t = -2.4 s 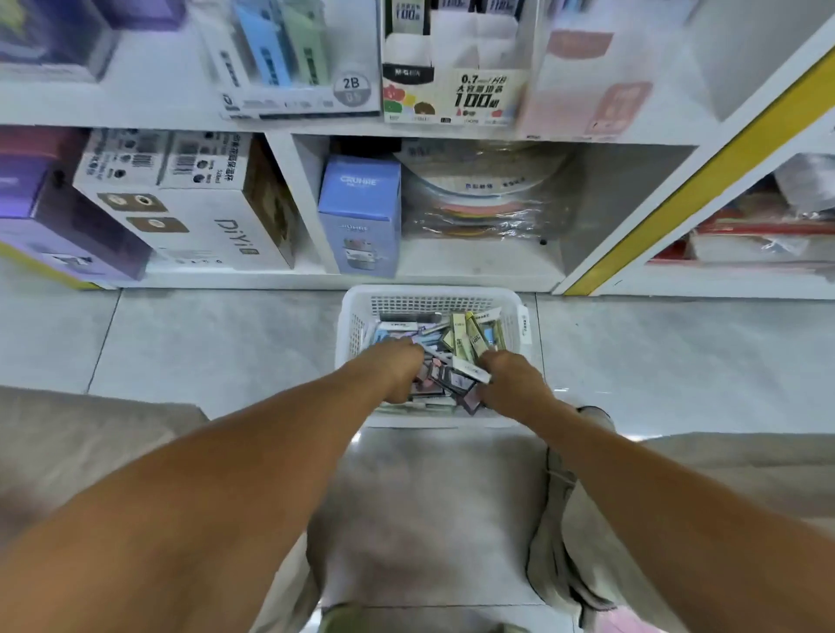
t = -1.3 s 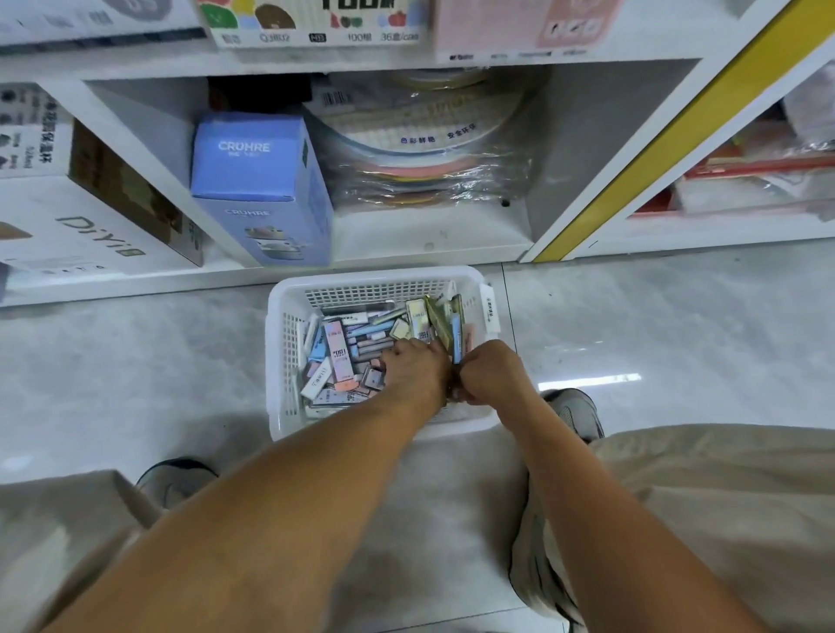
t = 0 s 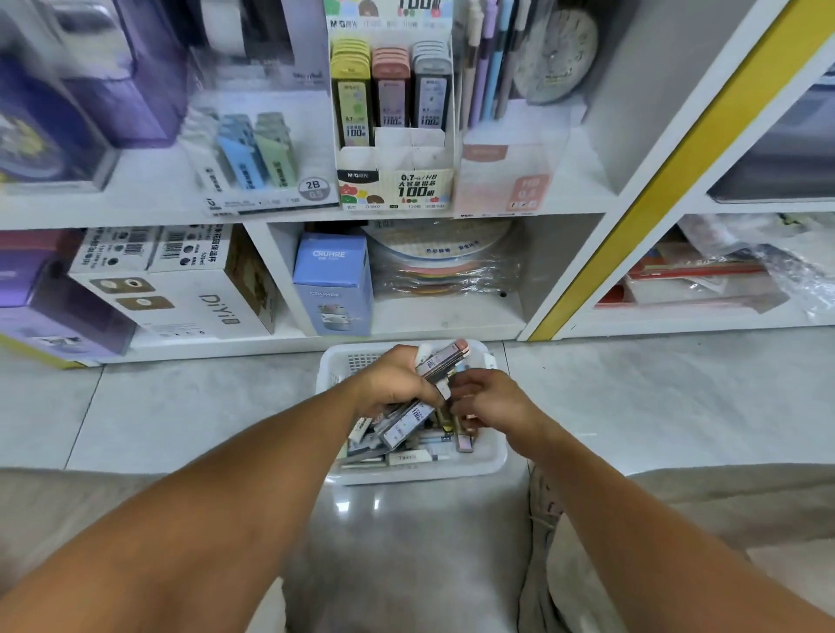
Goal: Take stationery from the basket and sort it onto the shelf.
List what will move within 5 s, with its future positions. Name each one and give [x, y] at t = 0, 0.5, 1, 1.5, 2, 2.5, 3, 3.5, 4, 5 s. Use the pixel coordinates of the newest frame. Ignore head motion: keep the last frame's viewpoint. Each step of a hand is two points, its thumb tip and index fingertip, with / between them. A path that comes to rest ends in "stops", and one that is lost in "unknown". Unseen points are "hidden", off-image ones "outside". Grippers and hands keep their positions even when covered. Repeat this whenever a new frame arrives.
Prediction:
bunch of dark lead cases and pens: [415, 388] [424, 300] [410, 253] [376, 195] [333, 112] [335, 108] [312, 107] [346, 95] [358, 75] [394, 73]
grey-capped pencil lead case: [407, 422] [420, 369] [473, 325] [472, 158] [465, 32] [440, 44] [432, 91] [433, 80] [434, 66] hidden
grey mechanical pencil: hidden hidden hidden hidden hidden hidden hidden hidden outside [544, 38]
white mechanical pencil: hidden hidden [386, 369] [377, 284] [362, 180] [369, 172] [345, 173] [369, 173] [385, 133] [424, 141]
left hand: [440, 412]/[442, 387] [461, 335]/[458, 322] [452, 306]/[449, 293] [429, 201]/[428, 198] [377, 108]/[357, 93] [382, 101]/[363, 92] [365, 101]/[354, 102] [400, 84]/[398, 82] [403, 82]/[400, 66] [448, 95]/[446, 92]
right hand: [458, 410]/[447, 390] [454, 319]/[450, 324] [473, 215]/[463, 232] [510, 27]/[496, 32] outside [460, 9]/outside [443, 58]/[436, 48] [372, 41]/[379, 68] outside outside

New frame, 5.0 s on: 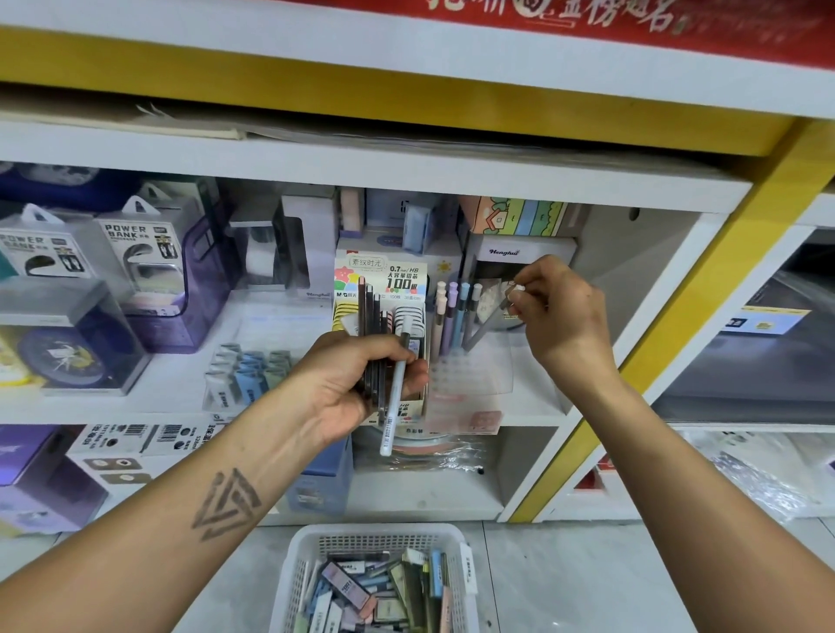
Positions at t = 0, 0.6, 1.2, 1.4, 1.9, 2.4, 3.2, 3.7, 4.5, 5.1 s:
bunch of dark lead cases and pens: [374, 350] [373, 350] [373, 347] [373, 348] [375, 347] [383, 351] [396, 363] [395, 367] [326, 336] [322, 336]
grey mechanical pencil: [488, 320] [474, 331] [481, 319] [488, 315] [485, 319] [481, 319] [475, 319] [475, 319] hidden hidden
white mechanical pencil: [394, 398] [391, 400] [393, 397] [393, 398] [393, 397] [400, 401] [489, 321] [482, 321] hidden hidden
grey-capped pencil lead case: hidden hidden hidden hidden hidden hidden hidden [412, 378] [419, 327] [407, 354]
left hand: [414, 367]/[413, 362] [409, 368]/[410, 364] [411, 367]/[409, 358] [412, 365]/[408, 356] [412, 369]/[411, 362] [420, 371]/[420, 363] [431, 357]/[436, 353] [428, 362]/[437, 361] [366, 326]/[364, 325] [342, 324]/[361, 336]
right hand: [529, 291]/[520, 284] [502, 286]/[506, 282] [513, 283]/[511, 279] [525, 283]/[521, 279] [508, 289]/[501, 293] [435, 309]/[439, 330] [507, 295]/[506, 290] [498, 300]/[493, 301] [446, 288]/[443, 275] [419, 328]/[414, 322]

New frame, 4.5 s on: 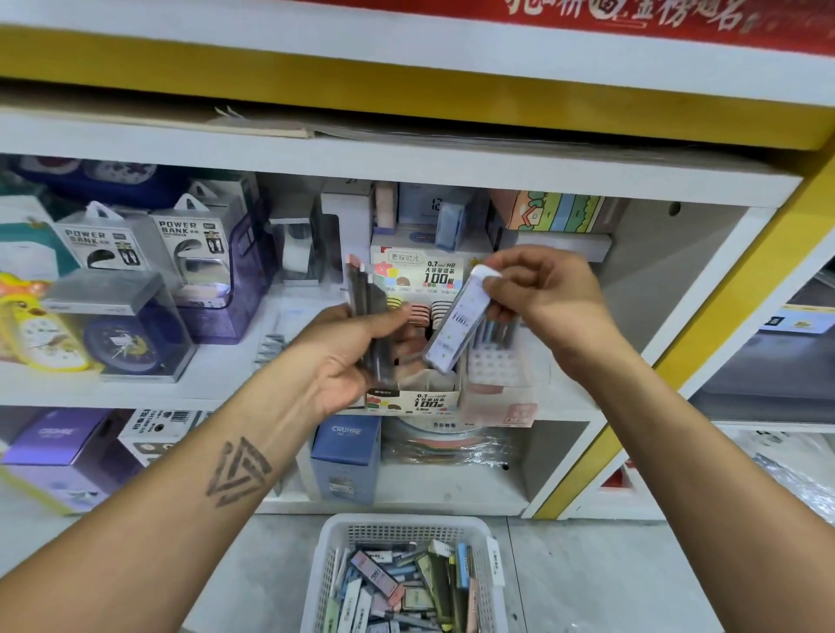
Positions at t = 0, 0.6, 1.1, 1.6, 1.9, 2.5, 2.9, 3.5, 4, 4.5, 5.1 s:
bunch of dark lead cases and pens: [372, 326] [368, 326] [403, 341] [363, 327] [386, 336] [373, 321] [378, 329] hidden hidden hidden hidden
grey-capped pencil lead case: [461, 318] [445, 346] hidden hidden hidden hidden hidden hidden hidden hidden hidden
grey-capped pencil lead case: hidden hidden hidden [454, 329] [445, 351] hidden hidden hidden hidden hidden hidden
grey-capped pencil lead case: hidden hidden hidden hidden [400, 339] [450, 340] [456, 353] [445, 364] stops
pink-capped pencil lead case: hidden hidden hidden hidden [372, 323] [374, 316] [378, 329] [414, 345] [421, 341] [417, 346] [413, 339]
small white lead case: hidden hidden hidden hidden [355, 312] [355, 310] [367, 322] [384, 340] [369, 335] [356, 329] [361, 332]
left hand: [411, 317]/[407, 316] [388, 314]/[404, 327] [437, 347]/[440, 337] [378, 313]/[392, 319] [400, 334]/[411, 333] [404, 329]/[405, 322] [381, 310]/[409, 325] [411, 342]/[426, 342] [392, 333]/[408, 333] [358, 325]/[384, 330] [360, 332]/[378, 328]
right hand: [487, 281]/[485, 269] [457, 321]/[452, 315] [425, 310]/[437, 320] [464, 308]/[457, 291] [450, 329]/[448, 324] [464, 302]/[479, 293] [451, 348]/[457, 326] [447, 298]/[443, 294] [450, 308]/[454, 287] [419, 317]/[420, 307] [410, 309]/[412, 305]

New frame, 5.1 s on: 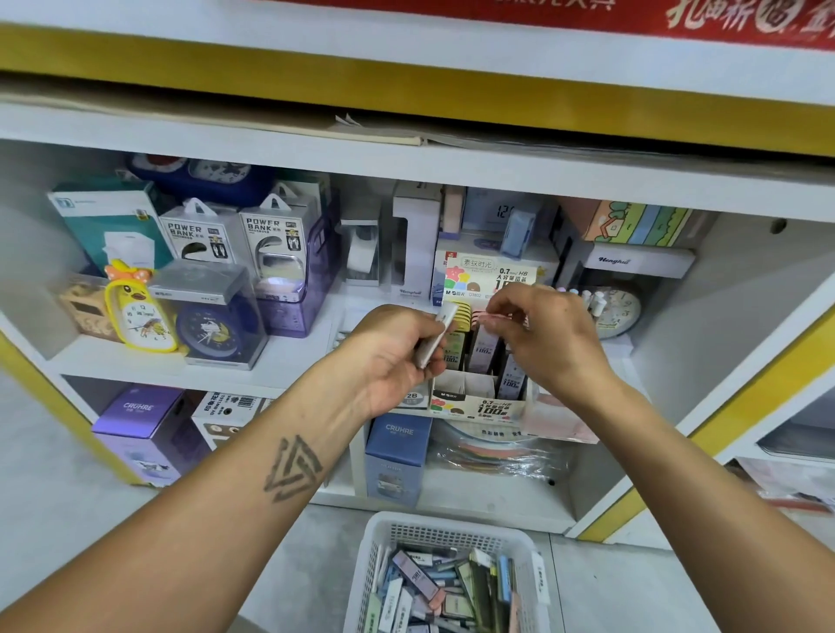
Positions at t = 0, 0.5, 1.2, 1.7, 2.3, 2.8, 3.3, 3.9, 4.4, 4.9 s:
small white lead case: [436, 335] [452, 344] [469, 349] [418, 329] [370, 313] [354, 314] [344, 330] stops
left hand: [436, 335]/[452, 333] [456, 356]/[459, 337] [443, 347]/[442, 338] [327, 334]/[344, 314] [303, 367]/[322, 335] [307, 376]/[341, 327] [300, 381]/[339, 329] [296, 381]/[332, 335] [294, 390]/[307, 393] [385, 590]/[379, 589]
right hand: [485, 316]/[486, 312] [493, 310]/[480, 299] [457, 368]/[451, 331] [424, 333]/[423, 302] [386, 306]/[389, 304] [367, 311]/[366, 296] [357, 320]/[348, 308] [360, 327]/[341, 320] [395, 318]/[370, 311] [485, 605]/[466, 605]

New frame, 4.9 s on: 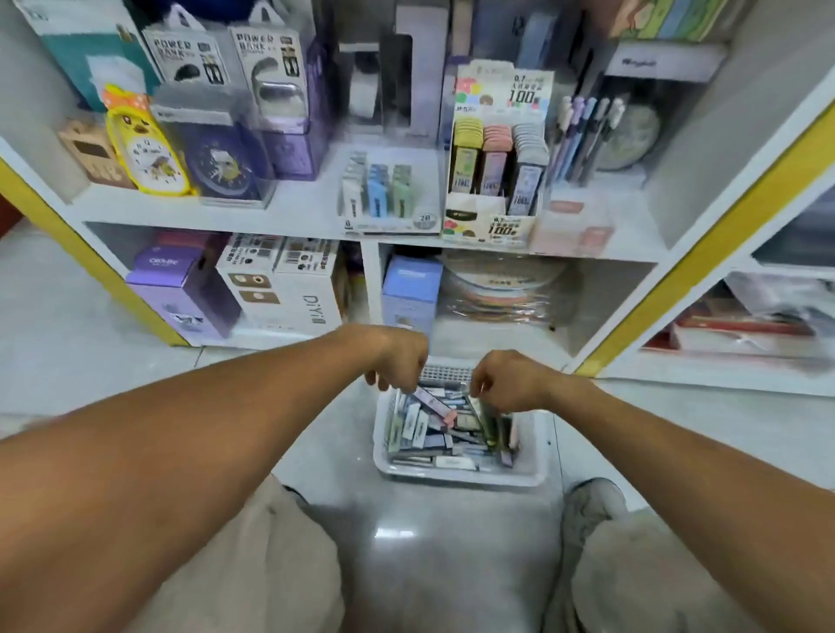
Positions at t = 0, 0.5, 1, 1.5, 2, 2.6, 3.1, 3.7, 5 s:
bunch of pastel lead cases and pens: hidden hidden [460, 437] [458, 437] [455, 433] [457, 424] [452, 413] [455, 399] [456, 187]
grey mechanical pencil with white top: hidden hidden hidden hidden hidden hidden hidden [494, 369] [569, 152]
left hand: [410, 384]/[405, 385] [431, 432]/[421, 418] [441, 458]/[435, 419] [435, 464]/[436, 422] [435, 464]/[438, 425] [431, 444]/[452, 398] [434, 434]/[452, 407] [447, 421]/[465, 400] [491, 206]/[477, 184]
right hand: [494, 396]/[477, 399] [476, 449]/[478, 438] [461, 456]/[474, 437] [462, 452]/[469, 435] [465, 450]/[475, 421] [496, 445]/[491, 424] [492, 445]/[484, 437] [512, 366]/[512, 362] [583, 177]/[587, 159]

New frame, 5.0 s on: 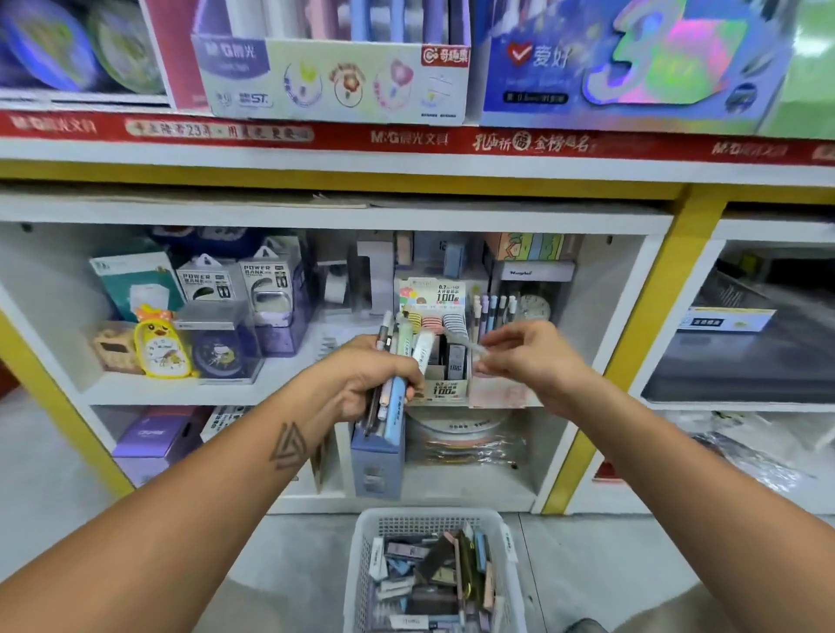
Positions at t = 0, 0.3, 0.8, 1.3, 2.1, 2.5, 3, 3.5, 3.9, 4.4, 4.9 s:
bunch of pastel lead cases and pens: [395, 372] [395, 347] [414, 333] [436, 337] stops
grey mechanical pencil with white top: [470, 345] [471, 310] [512, 300] [508, 312] [508, 315] [505, 315] [504, 313] [506, 318] stops
left hand: [419, 386]/[411, 366] [419, 351]/[412, 342] [438, 334]/[434, 327] [460, 336]/[457, 336] stops
right hand: [483, 359]/[484, 346] [498, 306]/[495, 294] [535, 277]/[531, 264] [527, 296]/[525, 289] [530, 298]/[527, 292] [529, 291]/[533, 287] [511, 296]/[513, 294] [519, 304]/[506, 296] [529, 289]/[517, 284] [511, 303]/[507, 295] [505, 308]/[513, 297]

